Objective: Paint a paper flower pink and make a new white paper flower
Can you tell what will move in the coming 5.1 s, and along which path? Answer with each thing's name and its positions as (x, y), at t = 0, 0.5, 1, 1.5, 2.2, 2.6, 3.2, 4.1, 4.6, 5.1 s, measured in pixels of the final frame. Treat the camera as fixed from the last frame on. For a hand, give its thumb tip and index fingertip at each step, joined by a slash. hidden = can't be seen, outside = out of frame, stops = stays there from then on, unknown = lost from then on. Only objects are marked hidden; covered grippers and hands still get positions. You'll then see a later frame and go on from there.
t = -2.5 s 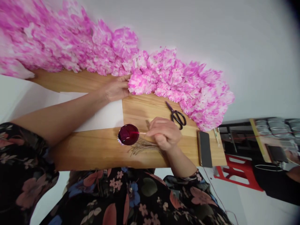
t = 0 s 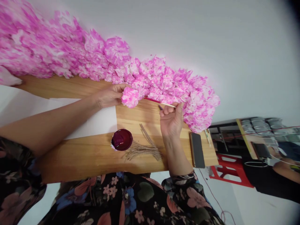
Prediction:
wooden paint stick: (160, 103) (156, 100) (155, 100) (159, 99) (150, 102) (150, 102) (150, 103) (154, 104) (149, 108) (152, 108)
right hand: (183, 97)/(173, 105) (176, 101)/(169, 103) (174, 99)/(167, 103) (179, 101)/(172, 103) (170, 103)/(164, 105) (169, 103)/(164, 105) (172, 103)/(163, 104) (177, 103)/(168, 105) (173, 105)/(162, 108) (175, 104)/(164, 107)

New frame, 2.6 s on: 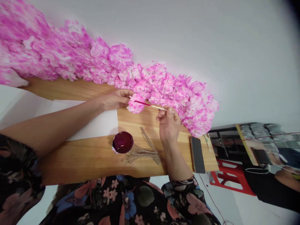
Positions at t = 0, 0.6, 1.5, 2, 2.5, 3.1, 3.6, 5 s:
wooden paint stick: (151, 106) (152, 107) (155, 108) (150, 111) (153, 111) (157, 107) (158, 107) (158, 110)
right hand: (170, 107)/(165, 109) (172, 107)/(164, 108) (177, 107)/(168, 109) (173, 109)/(163, 111) (175, 108)/(165, 111) (180, 106)/(169, 109) (180, 110)/(169, 110) (181, 111)/(170, 111)

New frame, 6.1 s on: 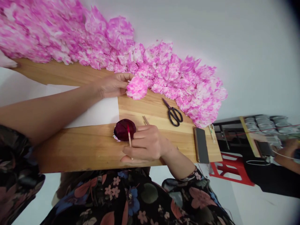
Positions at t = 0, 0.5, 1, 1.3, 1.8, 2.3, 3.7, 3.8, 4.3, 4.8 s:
pink paper flower: (137, 88) (139, 85) (147, 93) (147, 97) (146, 100) (143, 91) (146, 98) (146, 96) (148, 96) (149, 96)
left hand: (137, 88)/(134, 84) (139, 87)/(136, 82) (146, 94)/(142, 91) (147, 98)/(143, 95) (149, 100)/(142, 100) (145, 93)/(141, 92) (149, 102)/(142, 98) stops
right hand: (118, 164)/(127, 153) (158, 103)/(146, 110) (145, 101)/(147, 99) (146, 100)/(147, 102) (146, 102)/(146, 103) (148, 98)/(147, 93) (147, 101)/(145, 101) (147, 102)/(145, 100) stops

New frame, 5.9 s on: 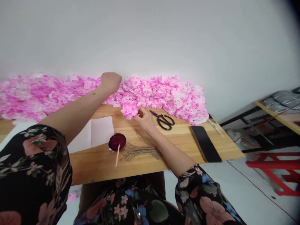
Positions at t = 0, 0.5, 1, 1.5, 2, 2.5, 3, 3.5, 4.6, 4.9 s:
pink paper flower: (130, 111) (130, 110) (136, 98) (121, 81) (119, 85) (118, 85) (119, 83) (117, 85) hidden hidden
white tissue sheet: (91, 133) (91, 133) (91, 133) (91, 133) (91, 133) (91, 133) (91, 133) (85, 137) (112, 122) (113, 118)
left hand: (115, 83)/(117, 83) (113, 87)/(114, 86) (113, 91)/(114, 93) (113, 93)/(114, 95) (113, 94)/(115, 96) (114, 91)/(115, 93) (112, 94)/(116, 90) (108, 108)/(112, 105) (118, 108)/(118, 102) (115, 112)/(116, 104)
right hand: (133, 115)/(133, 114) (132, 115)/(132, 113) (139, 103)/(140, 102) (130, 80)/(125, 79) (127, 79)/(123, 82) (124, 78)/(122, 83) (127, 77)/(120, 75) (127, 92)/(129, 98) (124, 109)/(126, 112) (126, 105)/(127, 109)

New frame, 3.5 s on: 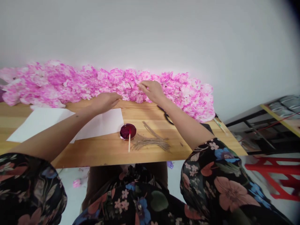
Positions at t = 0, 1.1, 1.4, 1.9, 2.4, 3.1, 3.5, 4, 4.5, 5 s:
white tissue sheet: (99, 124) (125, 112) (127, 108) (126, 107) (131, 98) (128, 100) (126, 100) (121, 96) (116, 88) (116, 87)
black scissors: (166, 115) (166, 115) (166, 115) (166, 115) (166, 115) (166, 115) (166, 115) (168, 115) (167, 115) (147, 103)
left hand: (118, 100)/(121, 98) (128, 100)/(127, 95) (125, 104)/(126, 96) (127, 101)/(129, 93) (129, 99)/(123, 84) (130, 102)/(129, 103) (130, 101)/(128, 101) (126, 95)/(125, 97) (117, 84)/(116, 84) (115, 85)/(117, 83)
right hand: (139, 85)/(139, 91) (133, 102)/(135, 105) (136, 98)/(136, 102) (131, 102)/(132, 96) (138, 98)/(136, 98) (137, 99)/(136, 100) (134, 101)/(134, 103) (168, 109)/(167, 108) (171, 118)/(167, 112) (147, 104)/(142, 100)

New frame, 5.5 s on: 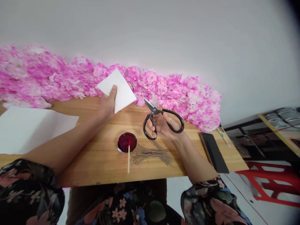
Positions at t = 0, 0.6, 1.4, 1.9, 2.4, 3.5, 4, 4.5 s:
white tissue sheet: (118, 91) (121, 92) (125, 95) (124, 95) (128, 98) (130, 99) (130, 100) (132, 102)
left hand: (116, 84)/(117, 83) (119, 85)/(119, 83) (124, 89)/(123, 88) (124, 88)/(122, 87) (128, 92)/(125, 90) (131, 94)/(129, 94) (130, 94)/(129, 95) (133, 96)/(131, 98)
right hand: (162, 113)/(144, 114) (155, 112)/(137, 119) (150, 113)/(137, 114) (152, 108)/(137, 117) (154, 111)/(139, 117) (153, 111)/(149, 129) (152, 111)/(152, 128) (154, 111)/(149, 127)

